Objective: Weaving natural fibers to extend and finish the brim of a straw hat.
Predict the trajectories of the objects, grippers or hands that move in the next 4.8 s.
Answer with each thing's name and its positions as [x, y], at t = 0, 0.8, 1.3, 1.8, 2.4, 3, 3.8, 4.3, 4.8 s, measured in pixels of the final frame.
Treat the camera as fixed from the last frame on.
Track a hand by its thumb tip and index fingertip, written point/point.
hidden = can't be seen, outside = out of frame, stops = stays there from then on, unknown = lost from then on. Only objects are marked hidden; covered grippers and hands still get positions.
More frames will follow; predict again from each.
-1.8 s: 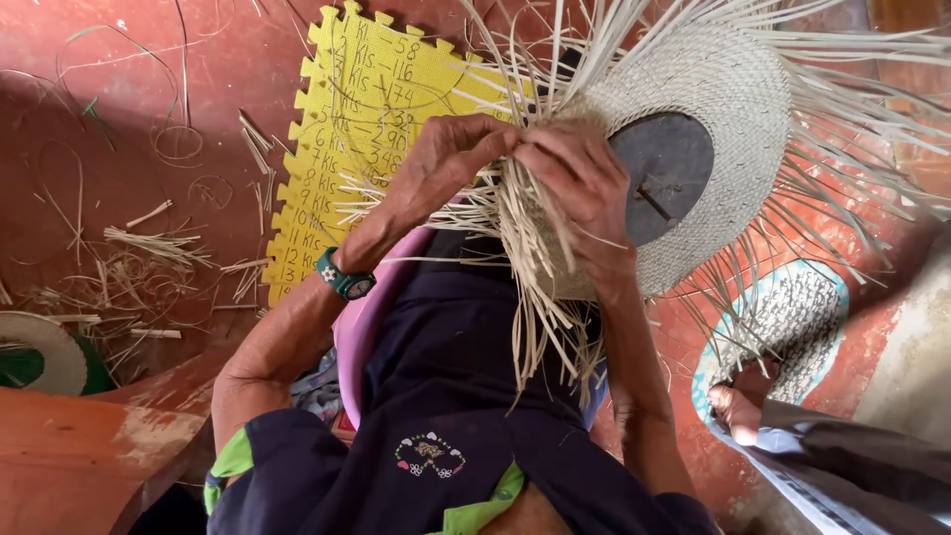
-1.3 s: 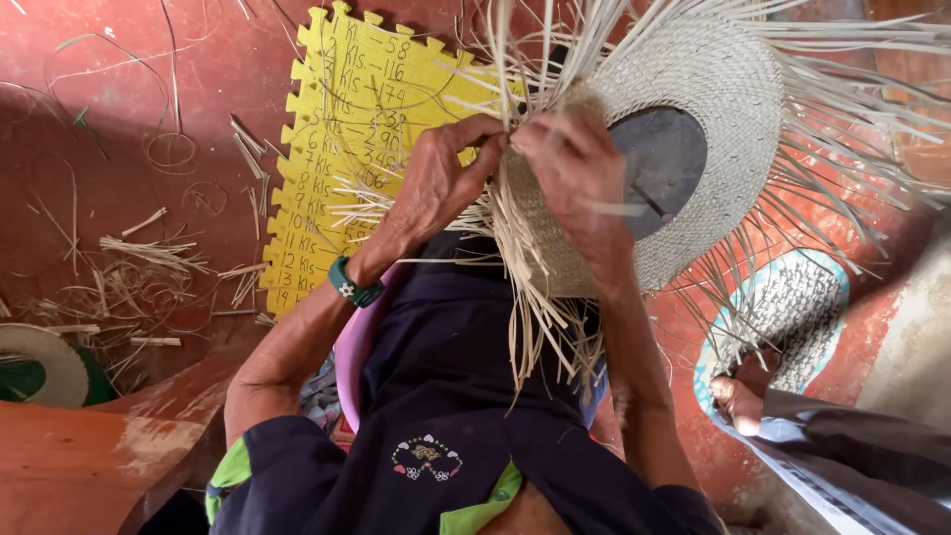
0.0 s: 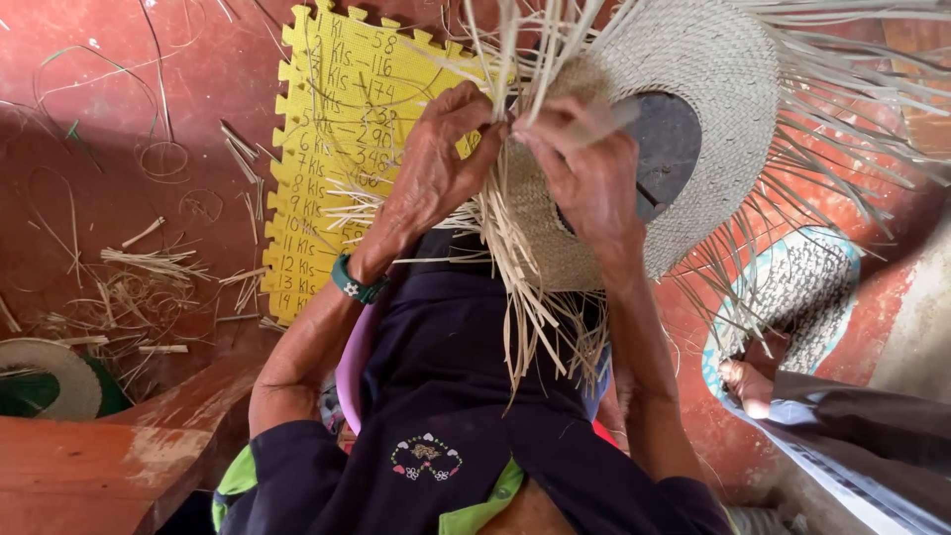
left hand: [504, 130]/[504, 137] [511, 127]/[512, 117] [516, 123]/[505, 159] [519, 133]/[513, 126] [524, 113]/[512, 120] [479, 122]/[463, 157] [490, 131]/[488, 154] [486, 133]/[490, 157] [483, 131]/[464, 165]
right hand: [528, 122]/[526, 122] [519, 117]/[525, 102] [534, 147]/[521, 156] [532, 130]/[517, 98] [417, 249]/[423, 237] [555, 178]/[532, 173] [503, 130]/[497, 127] [498, 116]/[506, 120] [488, 124]/[493, 107]

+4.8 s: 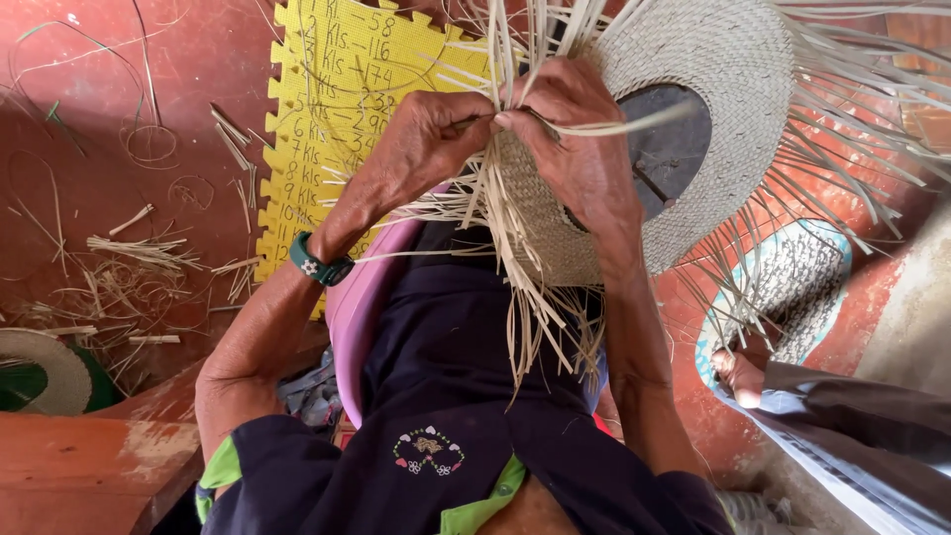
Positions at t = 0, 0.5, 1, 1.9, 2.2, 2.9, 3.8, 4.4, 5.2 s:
woven straw hat on a dark round form: [645, 150] [645, 150] [652, 151] [655, 152] stops
left hand: [491, 121]/[472, 156] [507, 119]/[508, 111] [504, 123]/[503, 124] [512, 111]/[516, 120] [515, 115]/[509, 129] [520, 110]/[511, 131] [528, 104]/[530, 101] [540, 106]/[536, 115] [521, 110]/[500, 142]
right hand: [497, 114]/[502, 96] [505, 106]/[506, 90] [527, 86]/[526, 104] [524, 117]/[523, 116] [524, 93]/[543, 73] [536, 118]/[548, 108] [533, 94]/[543, 77] [563, 61]/[550, 72] [528, 164]/[537, 148]

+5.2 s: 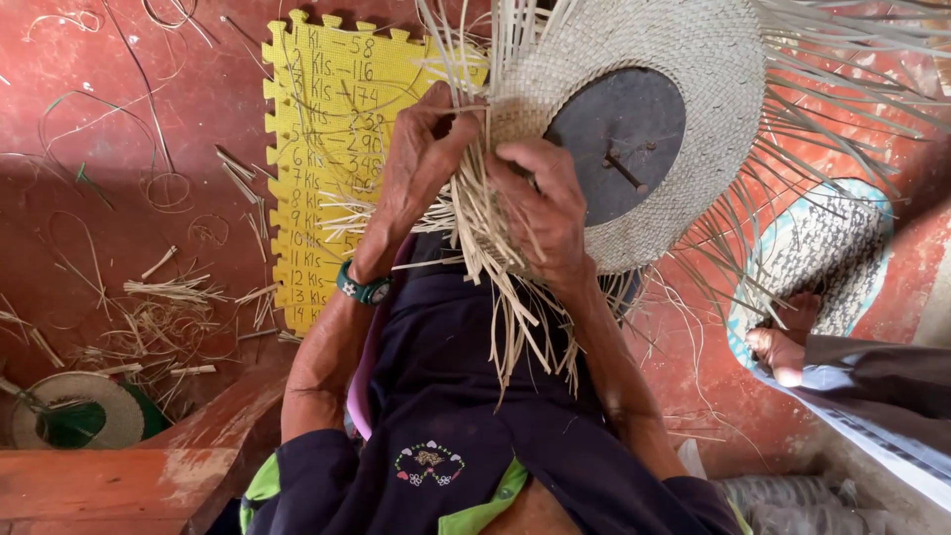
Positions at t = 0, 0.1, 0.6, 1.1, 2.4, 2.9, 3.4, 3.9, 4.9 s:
left hand: [473, 120]/[455, 154] [479, 113]/[454, 148] [485, 106]/[459, 148] [494, 121]/[497, 96] [479, 120]/[460, 107] [480, 118]/[438, 128] [456, 97]/[458, 117] [430, 134]/[386, 138] [413, 86]/[417, 96]
right hand: [486, 172]/[486, 156] [485, 183]/[487, 159] [495, 184]/[495, 164] [523, 132]/[507, 101] [510, 108]/[504, 107] [381, 219]/[375, 210] [368, 221]/[359, 204] [353, 221]/[336, 178] [451, 297]/[437, 268]

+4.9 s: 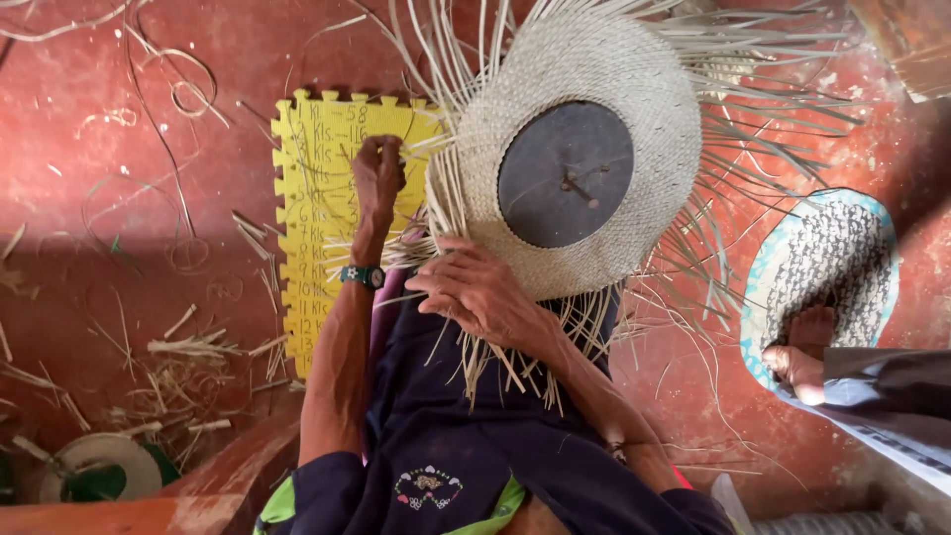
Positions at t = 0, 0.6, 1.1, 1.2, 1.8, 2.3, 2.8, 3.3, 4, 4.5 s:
woven straw hat on a dark round form: [566, 172] [570, 178] [567, 177] [567, 177] [562, 176] [569, 177] [617, 168] [635, 147] [645, 142] [595, 171]
left hand: [393, 137]/[398, 146] [421, 207]/[425, 189] [401, 248]/[412, 248] [392, 252]/[398, 242] [313, 243]/[310, 226] [389, 260]/[372, 234] [429, 272]/[419, 251] [398, 257]/[408, 246] [334, 264]/[343, 263] [206, 290]/[206, 294]
right hand: [417, 305]/[406, 282] [762, 352]/[708, 323] [705, 235]/[711, 225] [767, 282]/[780, 256] [565, 205]/[574, 182] [592, 199]/[566, 202] [672, 192]/[636, 193] [657, 258]/[652, 255] [649, 386]/[659, 369] [634, 191]/[610, 197]

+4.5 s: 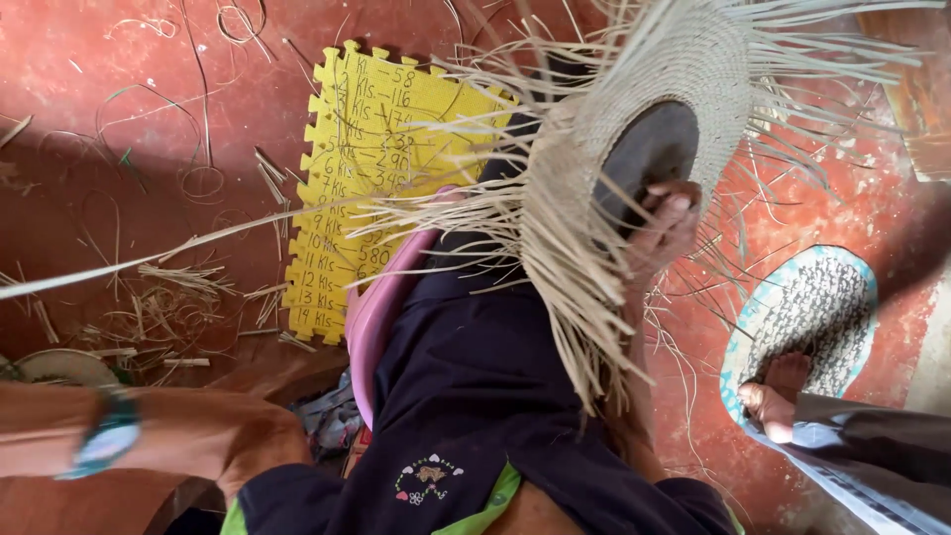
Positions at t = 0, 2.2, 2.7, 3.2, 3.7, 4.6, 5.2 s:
woven straw hat on a dark round form: [642, 171] [632, 193] stops
long pale straw strand: [193, 242] [590, 239] [613, 250] [512, 218] [586, 283] [548, 270] [479, 216]
left hand: [280, 194]/[286, 196] [383, 391]/[451, 317] [229, 129]/[253, 61] [515, 239]/[506, 226] [447, 416]/[459, 450] [485, 311]/[525, 313] [463, 239]/[475, 220]
right hand: [682, 194]/[654, 197] [718, 297]/[720, 296] [749, 182]/[723, 169] [549, 205]/[530, 204] [741, 105]/[717, 113] [598, 161]/[606, 188] [494, 220]/[480, 213]

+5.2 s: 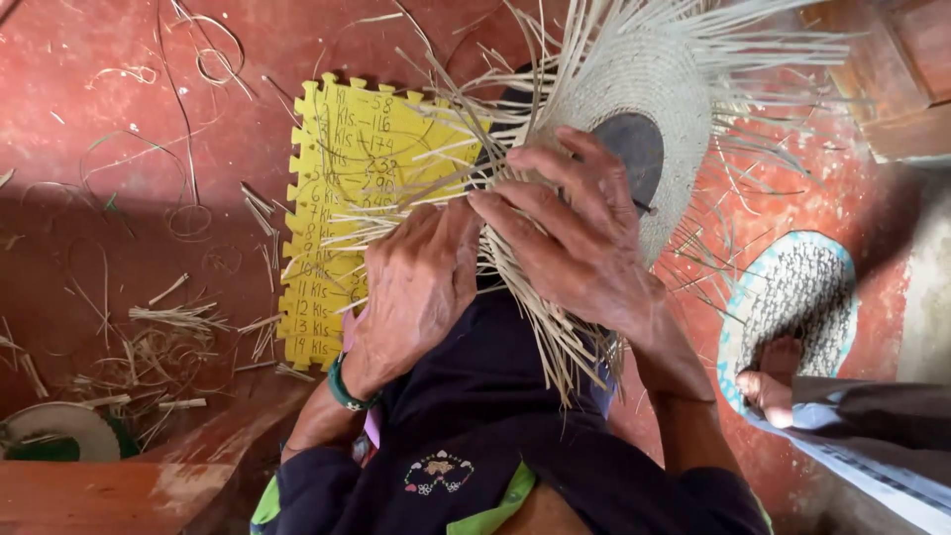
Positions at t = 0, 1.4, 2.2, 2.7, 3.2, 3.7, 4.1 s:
long pale straw strand: [478, 201] [502, 197] [486, 203] [594, 248] [572, 246] [500, 218] [562, 179]
left hand: [465, 225]/[475, 206] [509, 218]/[516, 177] [448, 222]/[472, 214] [284, 307]/[265, 320] [459, 247]/[487, 254] [488, 220]/[496, 261] [456, 250]/[477, 283]
right hand: [494, 202]/[480, 196] [519, 199]/[493, 158] [524, 200]/[499, 195] [654, 132]/[643, 132] [635, 130]/[614, 127] [509, 208]/[502, 196] [767, 104]/[755, 89]

